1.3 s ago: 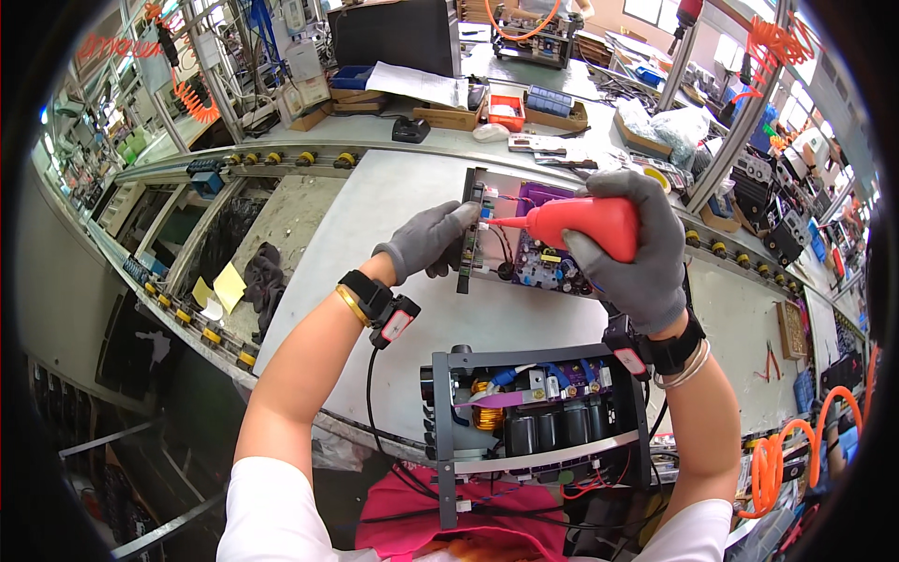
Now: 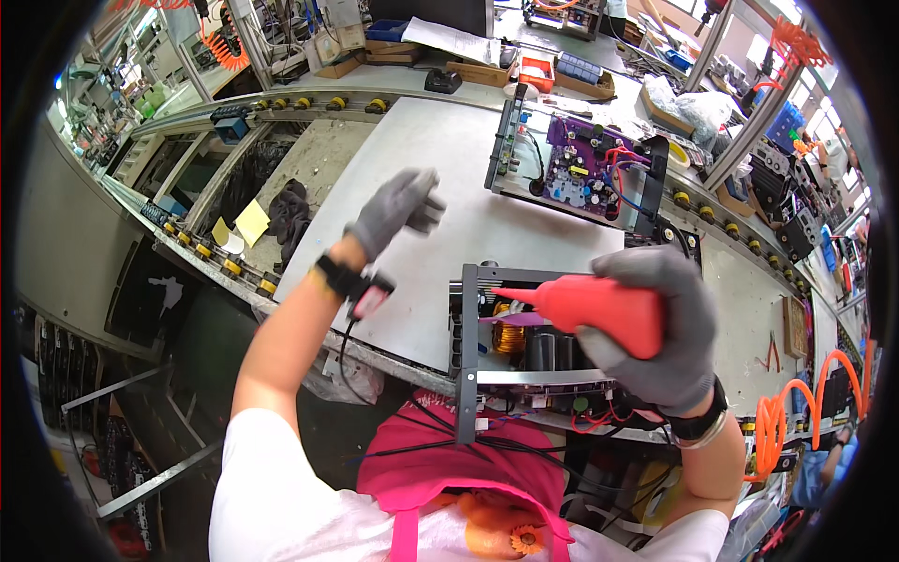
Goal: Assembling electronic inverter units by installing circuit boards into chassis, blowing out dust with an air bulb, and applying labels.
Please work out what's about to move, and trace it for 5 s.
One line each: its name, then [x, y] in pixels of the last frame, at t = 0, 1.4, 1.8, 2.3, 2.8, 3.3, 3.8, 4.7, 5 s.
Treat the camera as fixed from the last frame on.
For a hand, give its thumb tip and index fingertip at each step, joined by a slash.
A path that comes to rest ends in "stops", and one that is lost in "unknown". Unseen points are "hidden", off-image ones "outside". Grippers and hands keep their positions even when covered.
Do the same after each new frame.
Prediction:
red squeeze bottle with nozzle: [596, 309] [683, 463] [679, 453] [682, 465] [602, 465] [614, 475] [579, 486] [589, 512] [560, 485]
black inverter chassis with purple board: [541, 351] [550, 347] [551, 347] [551, 348] [552, 349] [552, 349] [553, 346] [578, 362] [584, 370]
left hand: [427, 173]/[436, 185] [452, 447]/[447, 386] [446, 443]/[445, 383] [451, 442]/[448, 384] [454, 447]/[450, 390] [452, 444]/[447, 387] [459, 447]/[450, 385] [478, 449]/[475, 397] [471, 448]/[465, 388]
right hand: [585, 330]/[617, 271] [679, 476]/[723, 460] [677, 463]/[718, 445] [689, 478]/[725, 449] [588, 472]/[632, 460] [598, 474]/[641, 462] [561, 491]/[618, 478] [563, 531]/[623, 535] [546, 510]/[583, 510]

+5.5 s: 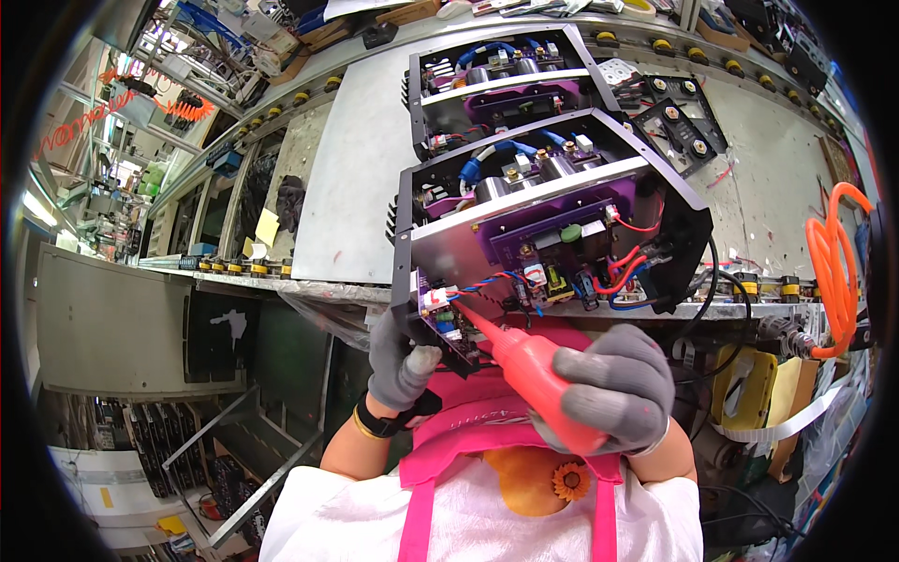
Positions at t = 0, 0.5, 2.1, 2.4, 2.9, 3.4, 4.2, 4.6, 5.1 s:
red squeeze bottle with nozzle: [542, 379] [575, 420] [748, 179] [722, 125] [658, 127] [673, 27] [716, 321] [486, 357] [479, 348]
black inverter chassis with purple board: [545, 236] [548, 235] [491, 254] [482, 251] [492, 246] [491, 260] [485, 188] [496, 200] [499, 209]
black inverter chassis with purple board: [506, 87] [506, 87] [506, 87] [506, 87] [512, 108] [478, 77] [505, 41] stops
left hand: [435, 350]/[442, 291] [439, 348]/[441, 293] [357, 268]/[380, 278] [340, 276]/[355, 276] [352, 311]/[354, 317] [352, 291]/[376, 275] [403, 287]/[366, 224] [401, 286]/[377, 236] [358, 291]/[361, 267]
right hand: [544, 418]/[555, 398] [550, 455]/[604, 450] [794, 200]/[749, 177] [756, 135]/[706, 122] [693, 132]/[648, 135] [708, 39]/[660, 44] [735, 407]/[797, 298] [503, 380]/[492, 371] [500, 361]/[485, 356]

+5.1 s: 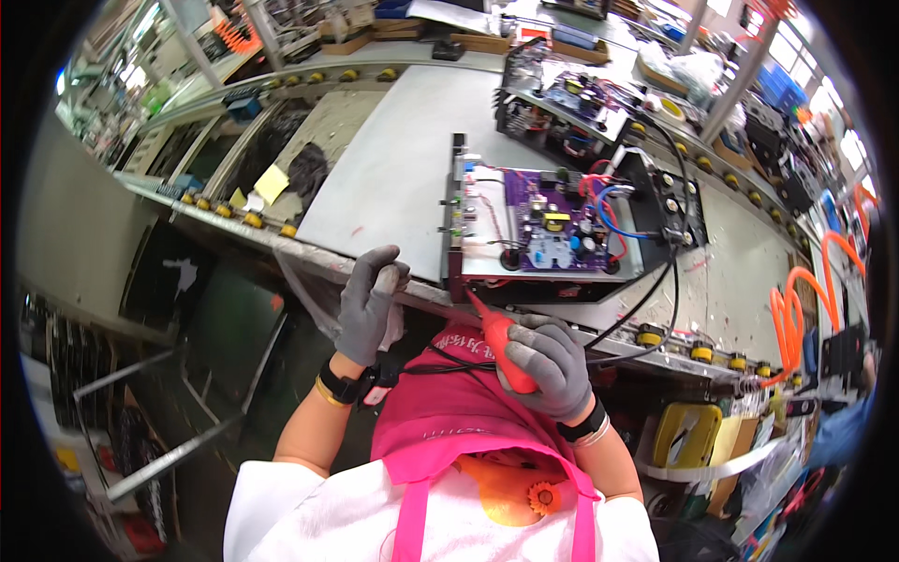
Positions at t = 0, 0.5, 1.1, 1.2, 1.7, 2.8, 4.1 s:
red squeeze bottle with nozzle: [506, 346] [767, 460] [706, 489] [708, 491] [779, 464] [725, 424] [736, 418]
black inverter chassis with purple board: [555, 228] [555, 228] [555, 228] [555, 228] [555, 228] [555, 228] [571, 219]
left hand: [390, 272]/[395, 251] [398, 264]/[394, 244] [415, 255]/[406, 237] [421, 258]/[412, 240] [481, 258]/[477, 242] [603, 258]/[600, 251] [348, 216]/[333, 210]
right hand: [515, 363]/[519, 349] [774, 468]/[776, 457] [711, 478]/[725, 480] [712, 482]/[725, 482] [789, 464]/[794, 459] [731, 406]/[742, 404] [662, 263]/[689, 223]

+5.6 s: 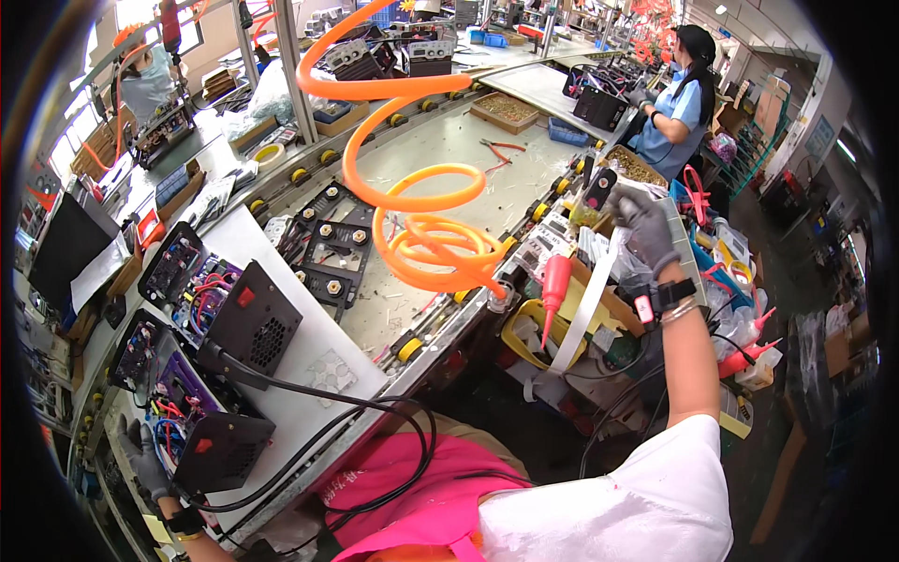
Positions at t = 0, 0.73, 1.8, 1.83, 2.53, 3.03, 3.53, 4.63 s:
barcode label strip with pink clip: [593, 295] [582, 306] [292, 540] [289, 542] [294, 494] [258, 540] [306, 560] outside
left hand: [139, 426]/[122, 412] [139, 443]/[125, 428] outside/[142, 512] unknown
right hand: [625, 200]/[616, 191] [605, 229]/[624, 225] [365, 533]/[334, 520] [370, 518]/[346, 517] [264, 509]/[262, 511] outside [311, 520]/[311, 522] [415, 530]/[406, 521]

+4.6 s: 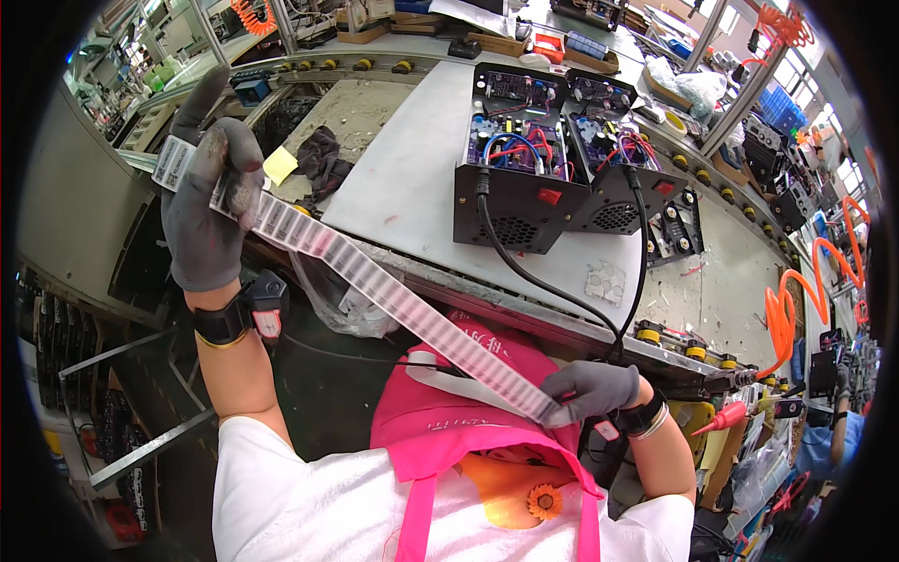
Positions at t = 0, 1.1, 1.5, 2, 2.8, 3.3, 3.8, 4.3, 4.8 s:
barcode label strip with pink clip: [368, 277] [449, 283] [465, 305] [484, 286] [461, 314] [444, 323] stops
left hand: [214, 135]/[232, 77] [428, 313]/[405, 222] [503, 344]/[502, 275] [534, 302]/[520, 247] [479, 343]/[476, 295] [468, 349]/[465, 303] stops
right hand: [552, 428]/[537, 414] [489, 320]/[480, 323] [517, 332]/[508, 275] [539, 287]/[533, 265] [526, 228]/[522, 223] [525, 204]/[517, 204] [530, 194]/[525, 197] [530, 193]/[526, 195] [534, 221]/[530, 217]

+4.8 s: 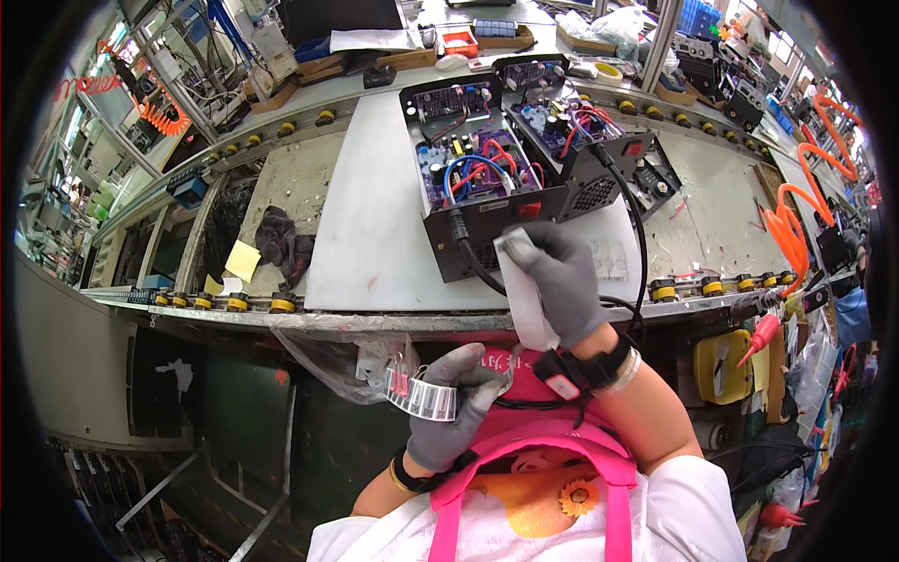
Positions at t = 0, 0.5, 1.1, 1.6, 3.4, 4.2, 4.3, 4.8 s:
barcode label strip with pink clip: [471, 379] [565, 344] [589, 371] [588, 370] [571, 375] [609, 398] [649, 414] hidden
left hand: [494, 390]/[474, 348] [552, 389]/[540, 345] [596, 362]/[588, 317] [598, 359]/[588, 321] [590, 359]/[586, 319] [736, 441]/[761, 416] [755, 452]/[782, 426] [739, 434]/[761, 389]
right hand: [516, 240]/[510, 236] [670, 192]/[660, 194] [641, 178]/[630, 177] [616, 167]/[605, 169] [605, 165]/[599, 179] [754, 431]/[757, 361] [782, 449]/[800, 374] unknown

